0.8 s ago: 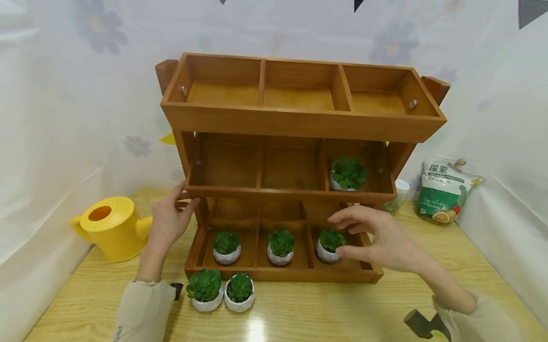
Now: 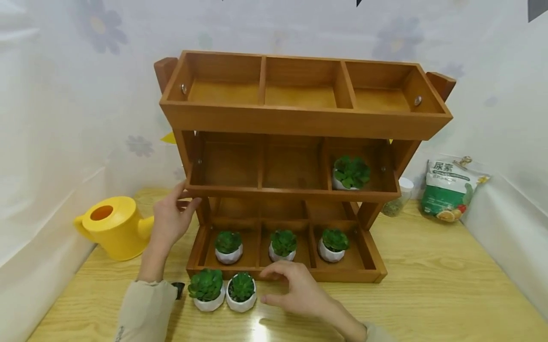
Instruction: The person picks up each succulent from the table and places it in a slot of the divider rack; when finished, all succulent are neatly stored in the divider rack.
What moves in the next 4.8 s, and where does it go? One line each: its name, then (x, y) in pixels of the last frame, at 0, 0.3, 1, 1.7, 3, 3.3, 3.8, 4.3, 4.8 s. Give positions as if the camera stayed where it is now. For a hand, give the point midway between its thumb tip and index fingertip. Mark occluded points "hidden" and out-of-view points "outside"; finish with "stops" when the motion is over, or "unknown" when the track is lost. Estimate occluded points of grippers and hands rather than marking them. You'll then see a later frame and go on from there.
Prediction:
small green succulent in white pot: (241, 292) (241, 292) (240, 297) (243, 299) (266, 246) (269, 220) (283, 180) (285, 165) (283, 158)
right hand: (262, 289) (256, 294) (243, 299) (240, 300) (266, 247) (270, 221) (285, 181) (287, 165) (286, 155)

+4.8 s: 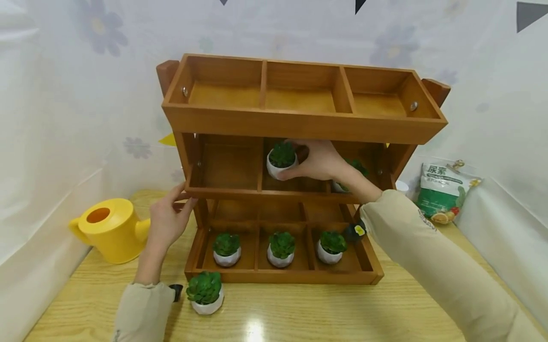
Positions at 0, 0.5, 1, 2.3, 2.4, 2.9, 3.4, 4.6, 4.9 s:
small green succulent in white pot: (282, 161) (283, 164) (282, 174) stops
large green succulent in white pot: (205, 292) (205, 292) (205, 292) (205, 292) (205, 292) (205, 292) (206, 291) (211, 300) (213, 300)
right hand: (285, 157) (283, 164) (287, 174) (263, 259) (252, 274) (225, 296) (211, 299) (212, 305) (213, 303)

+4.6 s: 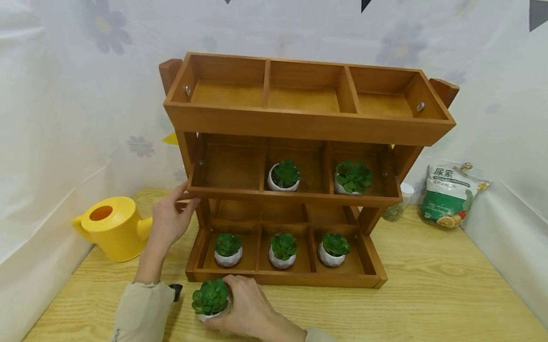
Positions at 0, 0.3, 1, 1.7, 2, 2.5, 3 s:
large green succulent in white pot: (211, 300) (213, 301) (219, 252) (226, 176) (216, 168) (215, 163) (213, 162)
right hand: (212, 305) (213, 304) (224, 250) (229, 178) (222, 172) (219, 165) (217, 164)

